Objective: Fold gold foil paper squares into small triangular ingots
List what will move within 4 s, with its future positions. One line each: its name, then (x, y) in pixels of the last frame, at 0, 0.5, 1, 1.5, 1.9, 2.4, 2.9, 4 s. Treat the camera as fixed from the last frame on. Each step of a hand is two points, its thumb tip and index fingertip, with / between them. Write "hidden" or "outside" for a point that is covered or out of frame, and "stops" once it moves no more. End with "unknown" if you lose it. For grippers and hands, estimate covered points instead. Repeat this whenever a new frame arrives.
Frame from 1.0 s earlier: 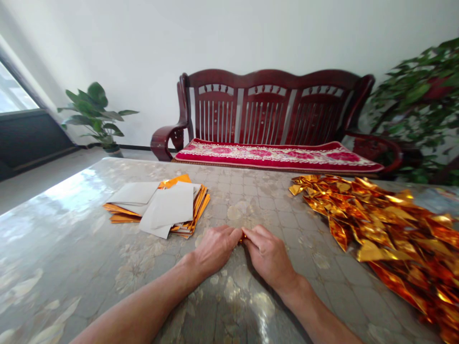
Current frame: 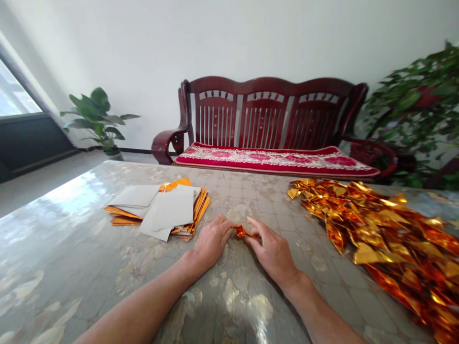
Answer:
folded gold foil ingot: (240, 231) (241, 231) (244, 231) (242, 230) (243, 228) (243, 228) (243, 229) (276, 206)
right hand: (252, 236)/(247, 218) (255, 234)/(245, 233) (258, 233)/(248, 235) (259, 233)/(247, 233) (261, 233)/(249, 235) (261, 232)/(251, 234) (258, 234)/(250, 236) (294, 219)/(285, 215)

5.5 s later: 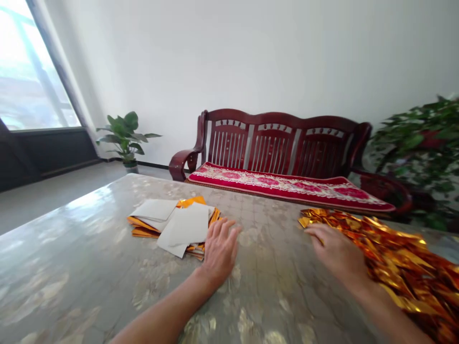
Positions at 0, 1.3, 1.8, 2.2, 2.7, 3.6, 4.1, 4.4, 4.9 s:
gold foil square with white back: (189, 225) (191, 222) (197, 231) (247, 261) (258, 246) stops
left hand: (234, 240)/(242, 229) (194, 222)/(196, 226) (206, 224)/(204, 230) (244, 253)/(249, 253) (248, 259)/(249, 258) (249, 258)/(248, 265) (247, 254)/(240, 262) (246, 252)/(237, 258) (245, 251)/(238, 256)
right hand: (316, 235)/(306, 231) (286, 253)/(276, 251) (286, 253)/(275, 244) (268, 268)/(251, 259) (277, 260)/(265, 254) (270, 263)/(268, 267) (269, 259)/(272, 267) stops

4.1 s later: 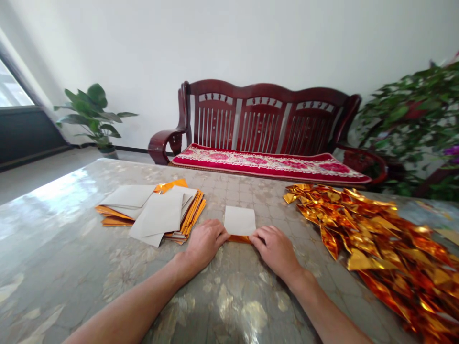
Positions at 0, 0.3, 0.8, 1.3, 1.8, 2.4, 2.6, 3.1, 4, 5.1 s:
left hand: (229, 233)/(223, 241) (228, 231)/(220, 237) (228, 231)/(221, 236) (228, 231)/(220, 233) (228, 232)/(221, 234) (231, 237)/(240, 237) (234, 246)/(239, 244) (233, 250)/(245, 240) (220, 254)/(222, 253) (224, 255)/(227, 255)
right hand: (251, 236)/(255, 243) (252, 235)/(256, 242) (253, 235)/(256, 242) (252, 234)/(256, 241) (250, 235)/(256, 240) (250, 234)/(258, 240) (249, 233)/(258, 240) (251, 232)/(256, 228) (253, 234)/(257, 230) (259, 237)/(263, 239)

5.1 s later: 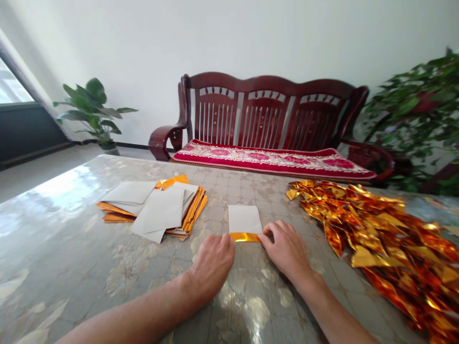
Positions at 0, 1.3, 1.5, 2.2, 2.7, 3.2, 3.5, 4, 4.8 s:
gold foil square with white back: (245, 222) (241, 224) (240, 223) (238, 222) (235, 220) (228, 226) (223, 235) (229, 249) (234, 257)
left hand: (226, 251)/(229, 252) (233, 237)/(230, 236) (233, 236)/(230, 238) (232, 236)/(229, 237) (236, 240)/(249, 235) (238, 244)/(241, 245) (243, 249)/(240, 253) (240, 251)/(236, 222) (235, 224)/(231, 222)
right hand: (262, 234)/(266, 236) (261, 236)/(259, 237) (260, 234)/(261, 238) (261, 234)/(260, 237) (256, 231)/(257, 232) (254, 231)/(257, 233) (253, 233)/(253, 231) (249, 238)/(244, 239) (248, 237)/(248, 241)

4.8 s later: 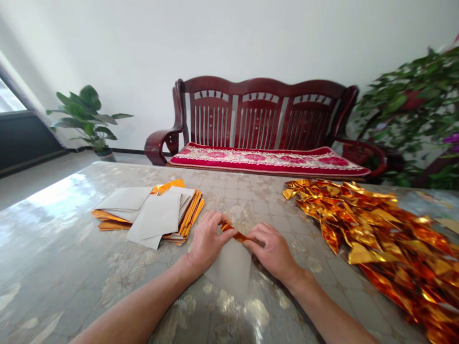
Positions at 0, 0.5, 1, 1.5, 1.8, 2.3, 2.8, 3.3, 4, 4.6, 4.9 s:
gold foil square with white back: (232, 260) (245, 238) (241, 223) stops
left hand: (232, 226)/(228, 225) (230, 239)/(236, 241) (232, 234)/(236, 232) (235, 235)/(230, 241) (232, 232)/(229, 238) (229, 232)/(223, 238) (229, 232)/(221, 238) (227, 230)/(222, 235) (227, 230)/(223, 234) (227, 232)/(221, 232) (232, 238)/(235, 240)
right hand: (245, 239)/(245, 243) (265, 236)/(253, 234) (256, 233)/(249, 233) (250, 239)/(249, 242) (250, 233)/(249, 236) (252, 233)/(252, 238) (252, 234)/(252, 237) (254, 234)/(252, 237) (254, 234)/(253, 238) (253, 234)/(253, 236) (249, 236)/(244, 234)

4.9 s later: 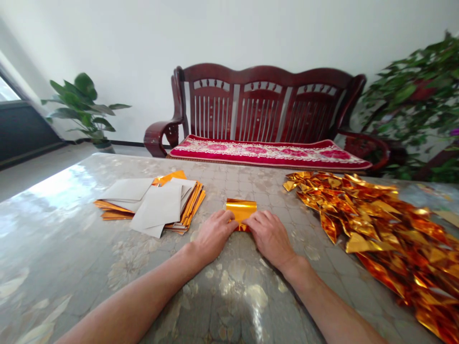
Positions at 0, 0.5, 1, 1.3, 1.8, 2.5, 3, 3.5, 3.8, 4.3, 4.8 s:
gold foil square with white back: (241, 213) (241, 215) (241, 216) (241, 220) (240, 215) (239, 209) (246, 217) (250, 221) (248, 218) (248, 216) (242, 214)
left hand: (233, 228)/(236, 229) (229, 242)/(237, 229) (228, 244)/(232, 241) (234, 245)/(237, 247) (231, 237)/(234, 237) (227, 223)/(227, 226) (230, 218)/(233, 220) (234, 220)/(235, 222) (231, 216)/(233, 219) (230, 214)/(231, 218) (241, 234)/(245, 235)
right hand: (250, 226)/(245, 225) (255, 233)/(246, 232) (264, 229)/(256, 230) (261, 223)/(257, 226) (259, 226)/(257, 226) (254, 227)/(253, 223) (262, 217)/(261, 220) (265, 215)/(264, 217) (266, 216)/(265, 217) (264, 216)/(261, 214) (247, 223)/(245, 230)

